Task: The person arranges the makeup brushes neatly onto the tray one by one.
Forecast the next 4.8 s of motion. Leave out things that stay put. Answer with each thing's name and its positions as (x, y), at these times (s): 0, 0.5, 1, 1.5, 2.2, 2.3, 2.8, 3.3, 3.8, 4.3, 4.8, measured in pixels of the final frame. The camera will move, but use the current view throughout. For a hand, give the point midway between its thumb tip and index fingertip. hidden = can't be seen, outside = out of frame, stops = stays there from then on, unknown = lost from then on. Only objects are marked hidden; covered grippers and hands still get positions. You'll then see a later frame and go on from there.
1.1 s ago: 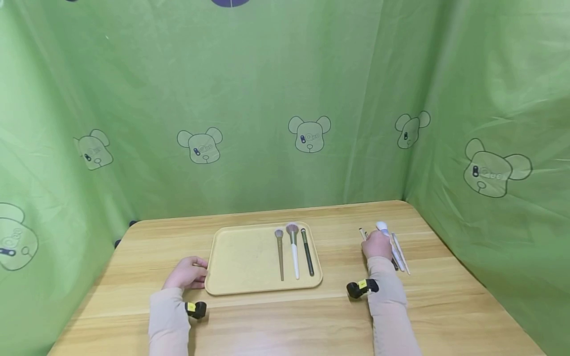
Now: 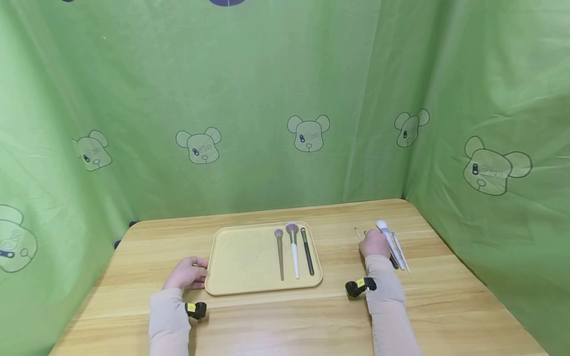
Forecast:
thin white makeup brush: (364, 248) (364, 248) (363, 248) (357, 240) (344, 237) (341, 236) (326, 236) (314, 238) (298, 239) (284, 243) (273, 245)
right hand: (377, 242) (376, 243) (374, 242) (368, 235) (355, 229) (353, 229) (338, 231) (328, 232) (312, 234) (296, 237) (286, 240)

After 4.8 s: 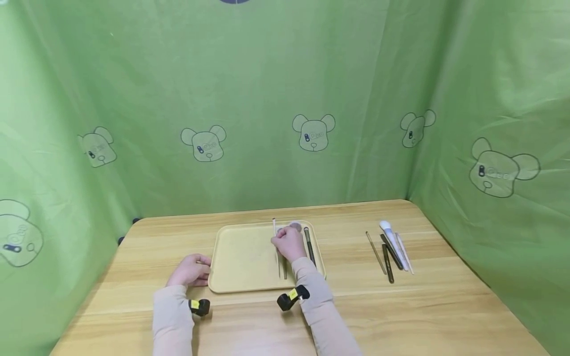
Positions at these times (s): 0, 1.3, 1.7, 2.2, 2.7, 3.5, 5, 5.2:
thin white makeup brush: (277, 244) (274, 254) stops
right hand: (290, 239) (288, 242) (288, 242) (286, 247) (286, 248) (286, 247) (309, 232) (317, 230)

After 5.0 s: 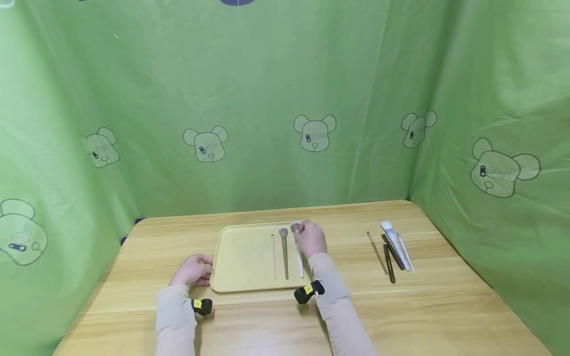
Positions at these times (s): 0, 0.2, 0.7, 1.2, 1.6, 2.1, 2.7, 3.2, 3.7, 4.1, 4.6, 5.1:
thin gold makeup brush: (378, 253) (378, 253) (378, 253) (378, 253) (378, 253) (377, 253) (376, 253) (375, 253) (374, 252) (373, 249) (368, 243) (361, 239)
right hand: (311, 232) (318, 230) (342, 227) (375, 229) (383, 235) (386, 242) (387, 241) (385, 243) (384, 243) (382, 241) (376, 236) (368, 232)

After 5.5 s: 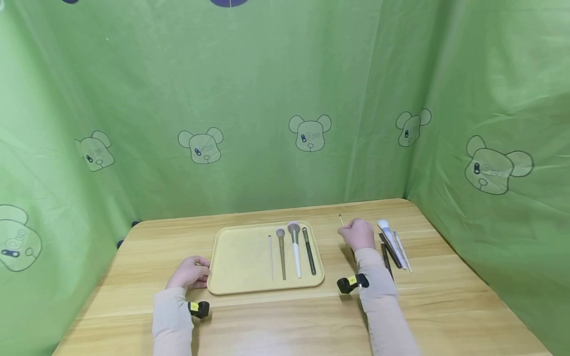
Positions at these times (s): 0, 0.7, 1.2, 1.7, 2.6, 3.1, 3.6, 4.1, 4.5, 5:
thin gold makeup brush: (348, 237) (331, 238) (316, 240) (297, 243) (266, 250) (263, 253) (262, 256) stops
right hand: (355, 230) (340, 230) (326, 232) (309, 236) (280, 245) (276, 246) stops

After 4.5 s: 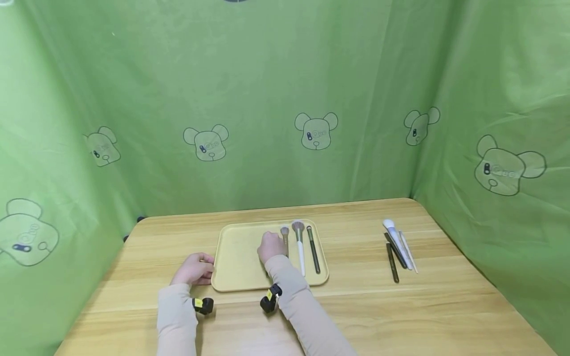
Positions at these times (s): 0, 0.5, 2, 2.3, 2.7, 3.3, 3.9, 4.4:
right hand: (278, 247) (278, 246) (284, 245) (289, 242) (301, 234) (334, 229) (367, 227) (390, 234)

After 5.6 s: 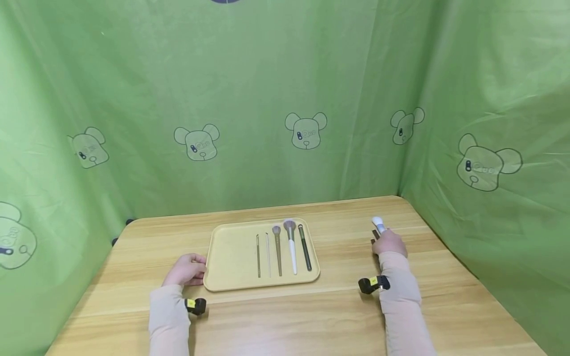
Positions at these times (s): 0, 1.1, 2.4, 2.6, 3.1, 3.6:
glossy black makeup brush: (379, 259) (370, 242) (321, 235) (309, 236) (284, 239) (265, 242)
right hand: (392, 238) (380, 236) (332, 227) (321, 228) (297, 231) (278, 236)

